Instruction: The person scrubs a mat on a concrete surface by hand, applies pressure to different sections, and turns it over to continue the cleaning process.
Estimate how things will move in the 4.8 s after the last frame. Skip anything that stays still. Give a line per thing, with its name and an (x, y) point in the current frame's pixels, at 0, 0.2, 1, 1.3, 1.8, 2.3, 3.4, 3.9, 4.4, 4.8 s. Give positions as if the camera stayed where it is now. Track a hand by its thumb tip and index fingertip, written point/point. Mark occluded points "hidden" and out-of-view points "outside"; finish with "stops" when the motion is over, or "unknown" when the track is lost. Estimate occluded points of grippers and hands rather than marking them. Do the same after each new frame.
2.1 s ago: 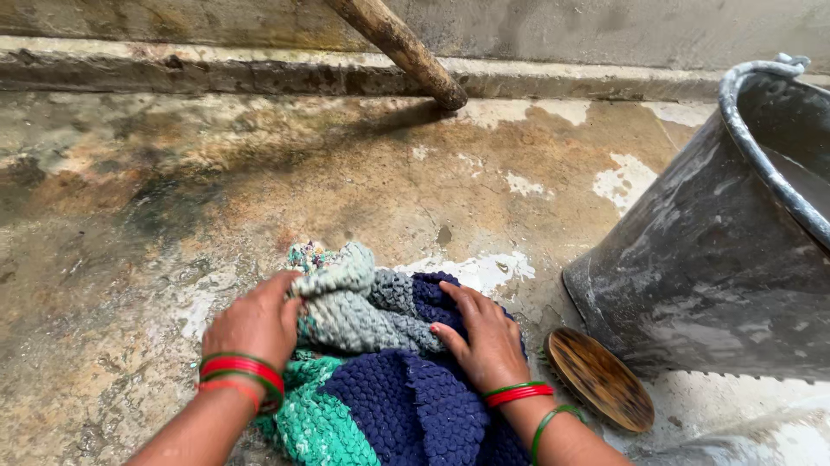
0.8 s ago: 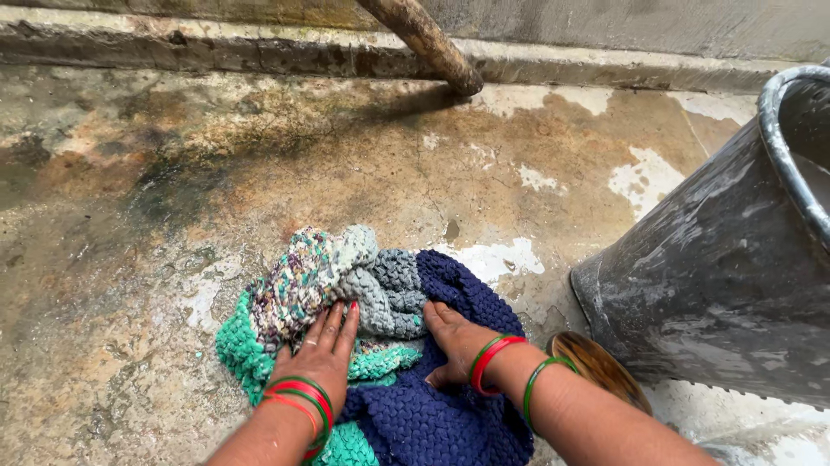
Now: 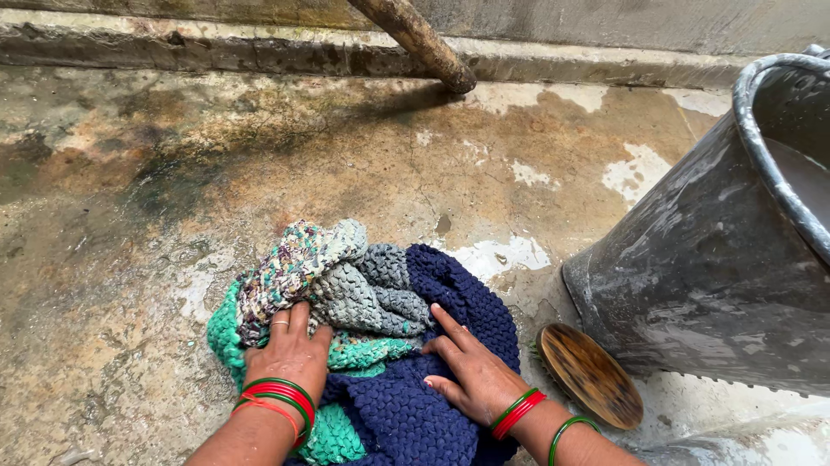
multicolored knitted mat: (366, 346) (367, 347) (400, 312) (420, 149) (388, 309) (387, 294) stops
left hand: (314, 354)/(324, 335) (319, 362)/(321, 330) (286, 185)/(287, 160) (274, 26)/outside (296, 397)/(320, 370) (385, 386)/(405, 281) (354, 357)/(396, 297) (356, 357)/(394, 299) (360, 366)/(395, 300) (363, 360)/(395, 308)
right hand: (429, 384)/(427, 351) (429, 386)/(434, 357) (490, 254)/(498, 232) (549, 119)/(574, 99) (450, 429)/(451, 404) (392, 363)/(414, 287) (425, 216)/(441, 198) (421, 205)/(438, 185) (411, 230)/(429, 208) (391, 265)/(402, 237)

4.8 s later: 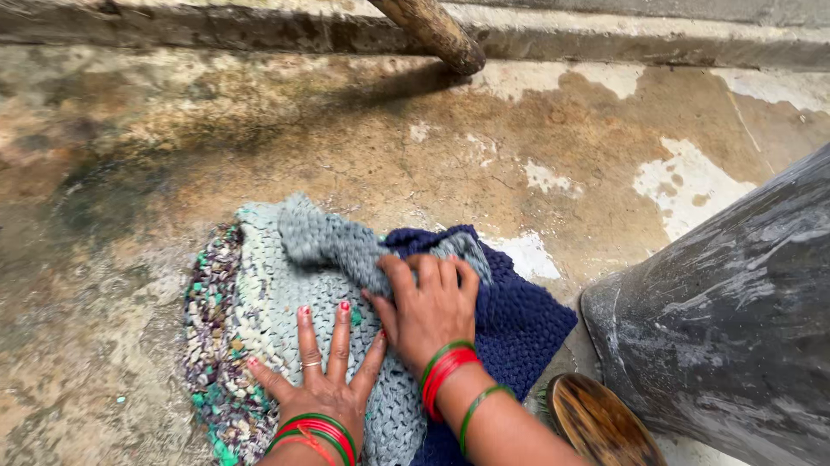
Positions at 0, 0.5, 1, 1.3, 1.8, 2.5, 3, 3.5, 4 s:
multicolored knitted mat: (367, 330) (368, 306) (356, 338) (369, 318) (364, 327) (364, 328) (367, 342) (369, 345) (386, 338)
left hand: (339, 400)/(379, 334) (346, 398)/(389, 330) (346, 416)/(376, 351) (350, 401)/(386, 338) (326, 397)/(388, 331) (357, 402)/(367, 346) (341, 390)/(383, 316) (372, 425)/(383, 325) (416, 388)/(385, 282)
right hand: (371, 294)/(386, 259) (412, 192)/(441, 178) (366, 329)/(378, 289) (377, 278)/(396, 244) (399, 231)/(429, 208) (358, 331)/(372, 290) (376, 282)/(401, 242) (411, 352)/(400, 307) (402, 339)/(426, 335)

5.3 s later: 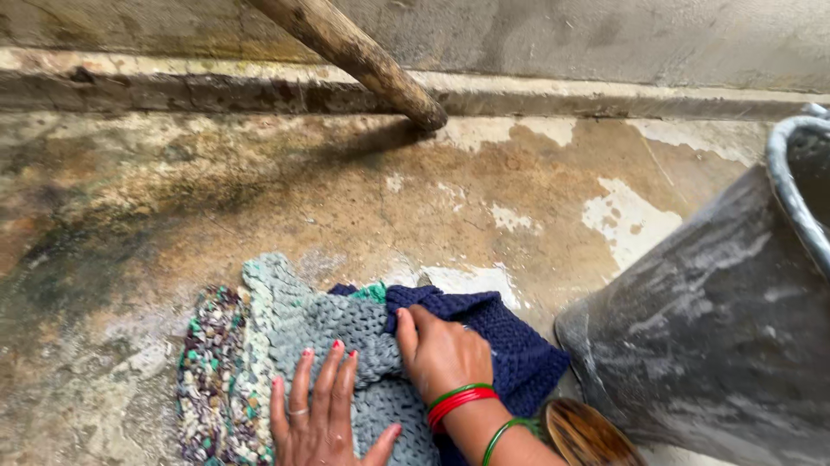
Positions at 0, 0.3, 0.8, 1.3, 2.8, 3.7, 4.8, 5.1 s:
multicolored knitted mat: (363, 369) (358, 368) (356, 414) (358, 376) (380, 394) stops
left hand: (395, 427)/(348, 356) (395, 423)/(351, 350) (383, 430)/(348, 363) (399, 421)/(353, 348) (458, 439)/(456, 348) (482, 317)/(471, 320) (503, 289)/(504, 291) (496, 260)/(486, 282)
right hand: (402, 317)/(411, 330) (408, 273)/(413, 280) (379, 408)/(400, 395) (410, 279)/(420, 288) (692, 185)/(657, 183) (740, 220)/(719, 236) (749, 153)/(690, 181) (742, 130)/(712, 146)

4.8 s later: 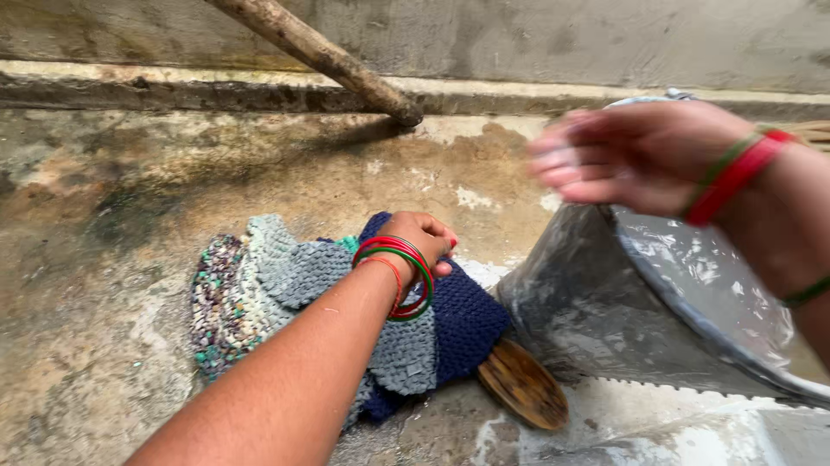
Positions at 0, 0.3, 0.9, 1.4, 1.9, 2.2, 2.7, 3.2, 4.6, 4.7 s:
left hand: (448, 243)/(450, 245) (440, 217)/(433, 235) (430, 208)/(427, 228) (391, 252)/(400, 254) (390, 247)/(400, 262) (337, 289)/(377, 301) (338, 301)/(352, 344) (345, 318)/(349, 363) (318, 307)/(331, 335) (321, 303)/(341, 330)
right hand: (591, 120)/(558, 143) (617, 108)/(602, 123) (546, 114)/(524, 134) (401, 368)/(426, 297) (419, 305)/(426, 275) (367, 263)/(373, 257) (359, 241)/(370, 246) (367, 252)/(376, 262) (348, 255)/(360, 259) (347, 272)/(358, 274)

